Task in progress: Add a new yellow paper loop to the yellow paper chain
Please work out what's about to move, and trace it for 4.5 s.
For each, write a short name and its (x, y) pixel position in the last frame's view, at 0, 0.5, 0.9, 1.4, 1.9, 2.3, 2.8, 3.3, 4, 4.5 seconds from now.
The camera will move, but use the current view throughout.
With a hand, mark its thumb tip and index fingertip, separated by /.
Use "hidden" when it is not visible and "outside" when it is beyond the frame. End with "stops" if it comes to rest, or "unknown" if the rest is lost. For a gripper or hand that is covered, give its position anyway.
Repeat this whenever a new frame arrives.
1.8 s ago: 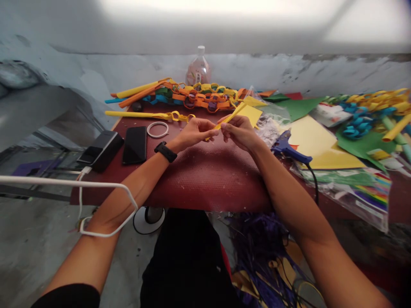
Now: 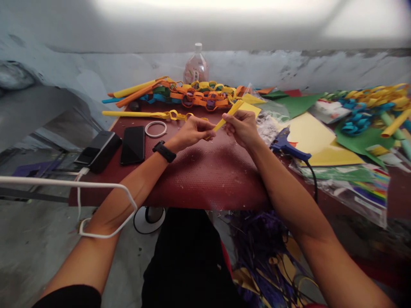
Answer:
left hand: (222, 135)/(218, 133) (218, 134)/(214, 134) (219, 131)/(214, 131) (223, 134)/(214, 134) (221, 131)/(213, 132) (220, 130)/(214, 132) (216, 128)/(211, 130) (222, 125)/(212, 129) (215, 129)/(210, 131) (219, 128)/(211, 130)
right hand: (224, 113)/(233, 123) (226, 116)/(229, 117) (222, 120)/(229, 119) (216, 128)/(223, 125) (225, 118)/(232, 116) (214, 125)/(223, 130) (238, 102)/(243, 116) (218, 117)/(225, 126) (242, 96)/(249, 111) (215, 116)/(225, 124)

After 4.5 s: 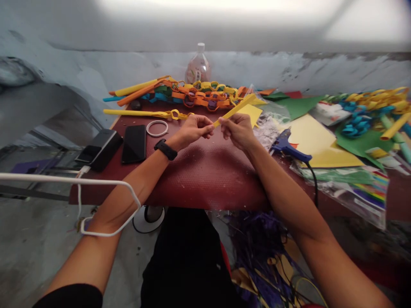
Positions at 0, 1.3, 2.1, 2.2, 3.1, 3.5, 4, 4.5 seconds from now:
yellow paper strip: (234, 110) (235, 112) (227, 118) (226, 118) (218, 114) (215, 117) (217, 123) (227, 111)
short yellow paper chain: (182, 115) (182, 115) (182, 115) (182, 115) (182, 115) (182, 115) (182, 115) (190, 120)
left hand: (221, 128)/(212, 130) (219, 127)/(213, 131) (215, 124)/(213, 129) (218, 125)/(214, 128) (211, 112)/(201, 119) (208, 118)/(201, 123) (206, 119)/(199, 123) (209, 132)/(206, 131)
right hand: (217, 116)/(227, 125) (215, 116)/(223, 127) (229, 114)/(227, 112) (228, 115)/(226, 114) (228, 106)/(231, 116) (225, 113)/(229, 118) (225, 116)/(227, 112) (226, 114)/(228, 121)

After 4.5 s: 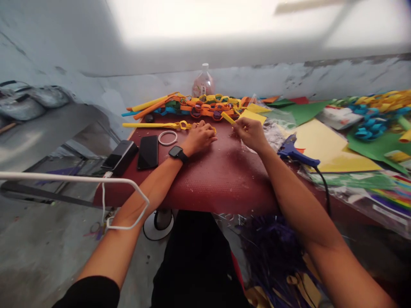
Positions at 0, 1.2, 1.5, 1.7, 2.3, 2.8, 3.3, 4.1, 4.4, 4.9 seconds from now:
yellow paper strip: (231, 121) (217, 133) (217, 133) (217, 133) (214, 130) (207, 125) (209, 128) (220, 136) (218, 150) (216, 154)
short yellow paper chain: (198, 129) (200, 131) (200, 132) (200, 131) (199, 134) stops
left hand: (215, 140)/(213, 139) (212, 125)/(208, 118) (214, 128)/(207, 121) (212, 121)/(207, 121) (209, 117)/(203, 115) (214, 123)/(202, 112) (216, 127)/(207, 125) (214, 142)/(219, 143) (210, 152)/(212, 156) (212, 154)/(212, 155)
right hand: (230, 123)/(233, 129) (216, 135)/(218, 132) (215, 137)/(221, 133) (214, 135)/(221, 133) (214, 133)/(219, 131) (217, 133)/(217, 130) (214, 138)/(214, 133) (222, 137)/(221, 139) (221, 155)/(221, 156) (219, 158)/(218, 157)

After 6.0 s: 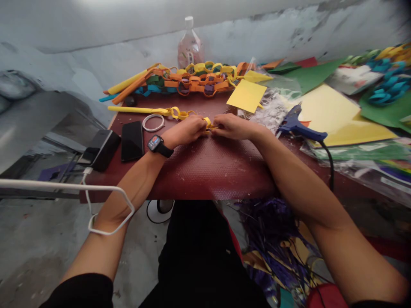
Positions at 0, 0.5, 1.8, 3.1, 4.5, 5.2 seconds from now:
right hand: (211, 131)/(219, 131) (211, 133)/(211, 133) (211, 136)/(213, 138) (208, 137)/(209, 137) (207, 138)/(210, 135) (295, 136)/(297, 127)

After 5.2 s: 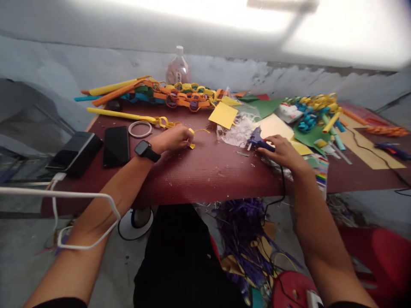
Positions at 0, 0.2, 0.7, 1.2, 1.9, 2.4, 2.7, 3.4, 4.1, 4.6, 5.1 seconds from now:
blue hot glue gun: (259, 142) (258, 141) (266, 138) (266, 136) (377, 73) (233, 138) (223, 141) (219, 144) (218, 145) (215, 145) (213, 149)
right hand: (258, 149)/(259, 142) (255, 146)/(257, 141) (262, 146)/(266, 139) (261, 147)/(268, 142) (342, 93)/(352, 91) (228, 146)/(230, 146) (217, 147)/(223, 148) (213, 151)/(221, 150) (212, 152)/(221, 152) (211, 153)/(220, 152) (209, 154)/(219, 154)

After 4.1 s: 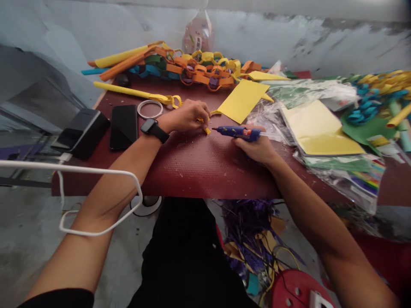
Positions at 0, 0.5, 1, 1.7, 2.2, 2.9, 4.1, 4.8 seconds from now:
blue hot glue gun: (241, 133) (236, 134) (233, 138) (234, 137) (235, 135) (234, 136) (258, 156) (256, 153)
right hand: (232, 141)/(242, 142) (230, 142)/(242, 143) (227, 144)/(239, 145) (230, 144)/(242, 145) (229, 142)/(240, 144) (226, 142)/(240, 144) (260, 162)/(259, 152) (215, 120)/(216, 120)

